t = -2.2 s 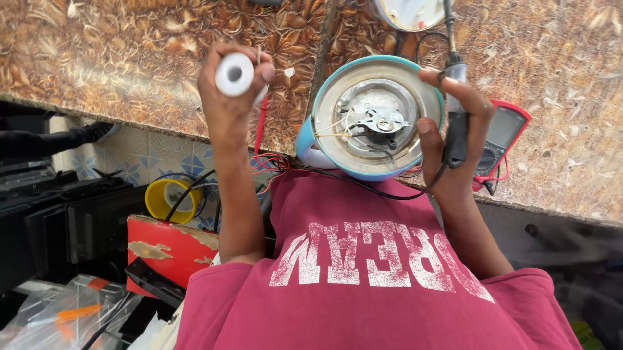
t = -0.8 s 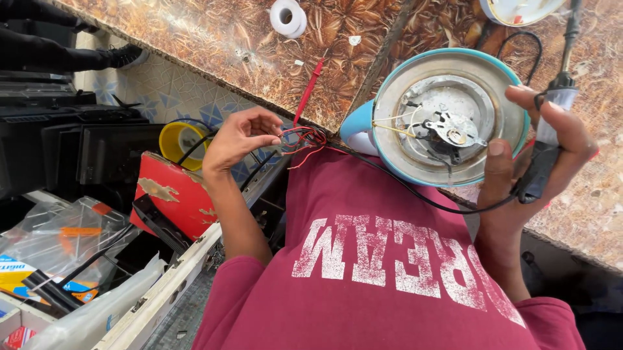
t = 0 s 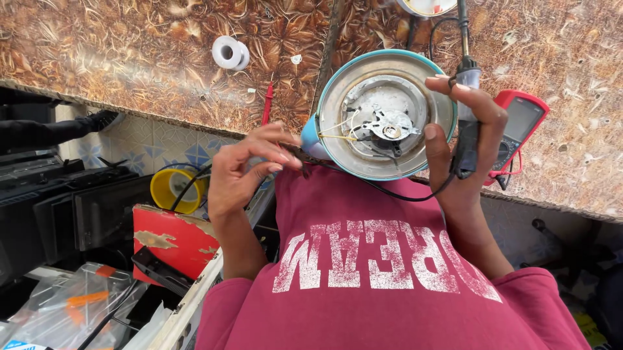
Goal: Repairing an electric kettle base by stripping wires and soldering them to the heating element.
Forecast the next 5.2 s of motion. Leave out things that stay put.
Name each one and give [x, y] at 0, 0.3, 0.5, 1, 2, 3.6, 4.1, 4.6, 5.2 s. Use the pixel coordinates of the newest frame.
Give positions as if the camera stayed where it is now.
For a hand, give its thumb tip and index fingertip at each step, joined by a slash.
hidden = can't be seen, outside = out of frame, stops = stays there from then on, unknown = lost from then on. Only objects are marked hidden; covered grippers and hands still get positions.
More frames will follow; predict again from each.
blue electric kettle: [384, 117] [384, 112] [384, 112] [386, 110] [344, 102] stops
soldering iron: [468, 89] [474, 83] [483, 80] [506, 84] [519, 93] hidden hidden hidden outside
bundle of red and black wires: [298, 163] [321, 218] [348, 222] [358, 189] [297, 99] [253, 154] [285, 162] [279, 173] [273, 186]
left hand: [281, 165]/[284, 162] [330, 153]/[326, 141] [352, 171]/[338, 154] [376, 161]/[372, 153] [257, 42]/[277, 46] [225, 98]/[254, 102] [285, 112]/[313, 132] [286, 121]/[314, 146] [259, 120]/[289, 139]
right hand: [435, 126]/[457, 98] [439, 121]/[460, 90] [441, 121]/[460, 90] [449, 124]/[474, 89] [455, 124]/[480, 99] unknown

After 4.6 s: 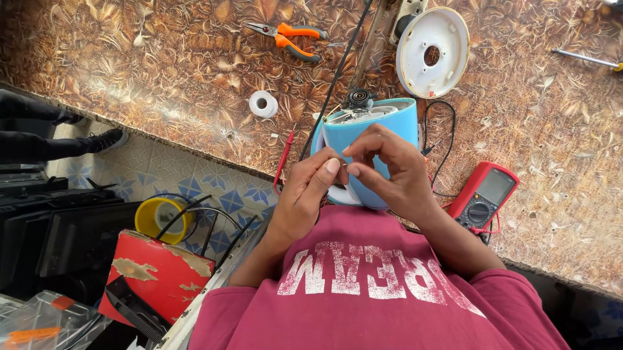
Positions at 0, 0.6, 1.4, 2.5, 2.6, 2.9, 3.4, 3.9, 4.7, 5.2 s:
bundle of red and black wires: [313, 203] [305, 214] [279, 191] [308, 217] [316, 220] [318, 215] [322, 207] [324, 206] [316, 225] [312, 236]
orange-handled long-nose pliers: [283, 36] [283, 36] [291, 10] [369, 133] [366, 143] [365, 168] [370, 171] [372, 171] [368, 175] [364, 195]
left hand: [335, 160]/[351, 182] [311, 157]/[329, 175] [271, 148]/[290, 136] [313, 164]/[339, 171] [323, 169]/[346, 178] [337, 180]/[353, 190] [348, 185]/[356, 192] [356, 191]/[365, 189] [349, 187]/[355, 199] [345, 195]/[350, 206]
right hand: [349, 165]/[347, 157] [301, 73]/[311, 74] [300, 38]/[286, 30] [390, 118]/[355, 90] [382, 122]/[349, 96] [336, 158]/[355, 134] [336, 161]/[361, 137] [341, 169]/[368, 146] [335, 166]/[360, 134] [344, 217]/[357, 181]

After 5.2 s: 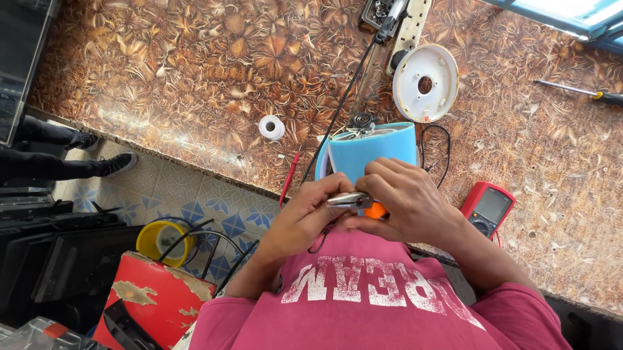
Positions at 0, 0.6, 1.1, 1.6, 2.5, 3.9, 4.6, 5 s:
bundle of red and black wires: [319, 239] [330, 247] [332, 250] [338, 253] [329, 273] [322, 236] [316, 213] [328, 219]
orange-handled long-nose pliers: [367, 204] [390, 213] [394, 213] [398, 224] [405, 232] [366, 202] [351, 203] [402, 185]
left hand: [349, 200]/[354, 212] [368, 204]/[375, 223] [362, 207]/[370, 227] [367, 226]/[382, 238] [350, 249]/[344, 257] [339, 206]/[346, 218] [322, 179]/[338, 184] [334, 188]/[358, 188]
right hand: [348, 223]/[360, 190] [385, 208]/[377, 217] [396, 201]/[380, 224] [390, 221]/[392, 232] [418, 226]/[405, 231] [370, 210]/[352, 188] [349, 229]/[332, 207] [386, 186]/[378, 163]

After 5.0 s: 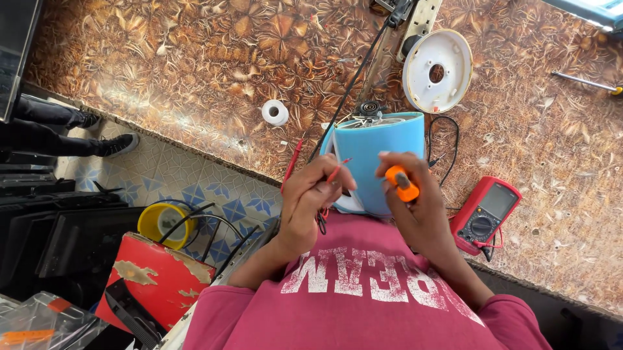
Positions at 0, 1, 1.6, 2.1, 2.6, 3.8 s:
bundle of red and black wires: [322, 216] [342, 238] [346, 236] [348, 230] [343, 231] [351, 246]
orange-handled long-nose pliers: [401, 183] [395, 167] [394, 171] [393, 170] [397, 171] [411, 186]
left hand: [330, 184]/[355, 185] [346, 183]/[356, 213] [343, 180]/[347, 209] [341, 178]/[345, 206] [343, 177]/[350, 204] [369, 199]/[384, 217]
right hand: [385, 183]/[378, 159] [407, 150]/[397, 128] [401, 160]/[396, 135] [396, 161]/[395, 133] [403, 163]/[398, 140] [385, 175]/[405, 182]

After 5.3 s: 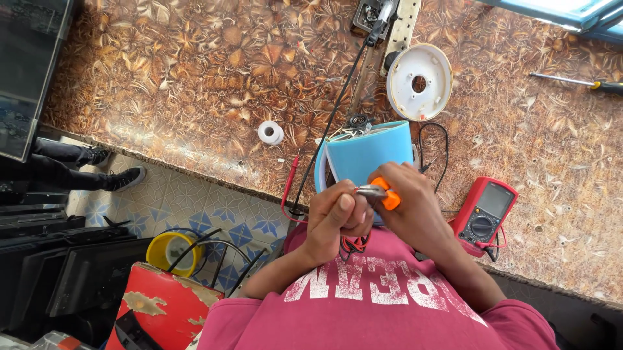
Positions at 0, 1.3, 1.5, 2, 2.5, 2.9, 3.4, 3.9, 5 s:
bundle of red and black wires: [352, 244] hidden hidden [338, 236] [339, 237] [348, 237] hidden hidden hidden
orange-handled long-nose pliers: [382, 193] [392, 216] [394, 215] [427, 187] [445, 153] [440, 154] stops
left hand: [349, 194]/[358, 222] [367, 191]/[379, 210] [373, 199]/[372, 209] [354, 190]/[370, 208] [357, 185]/[364, 208] [380, 194]/[383, 218] [385, 203]/[383, 219] [390, 217]/[389, 229] [386, 203]/[392, 225]
right hand: [365, 193]/[369, 186] [375, 186]/[375, 184] [376, 196]/[378, 186] [401, 174]/[413, 157] [438, 164]/[454, 154] [410, 180]/[407, 174] [397, 193]/[395, 195] [423, 163]/[423, 167] [394, 212]/[392, 188]

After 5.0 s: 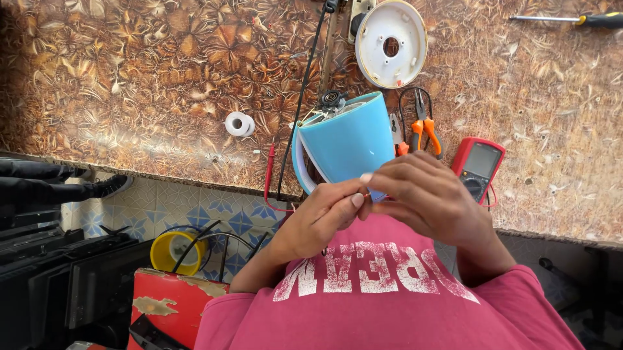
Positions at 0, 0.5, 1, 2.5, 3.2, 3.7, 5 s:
white solder spool: [238, 123] [238, 123] [238, 123] [238, 123] [232, 121] [222, 109] [226, 108]
soldering iron: [331, 5] [331, 5] [331, 5] [331, 5] outside [268, 65] [230, 136]
bundle of red and black wires: hidden [281, 183] [286, 183] [242, 193] hidden hidden [197, 156]
left hand: [359, 195]/[370, 216] [359, 186]/[367, 189] [353, 179]/[361, 184] [299, 165]/[305, 161] [227, 130]/[235, 130] [209, 124]/[219, 130] [226, 138]/[235, 141]
right hand: [370, 203]/[365, 178] [368, 185]/[367, 183] [362, 182]/[362, 163] [315, 149]/[329, 163] [334, 6]/outside [315, 67]/[330, 62] [267, 157]/[260, 152]

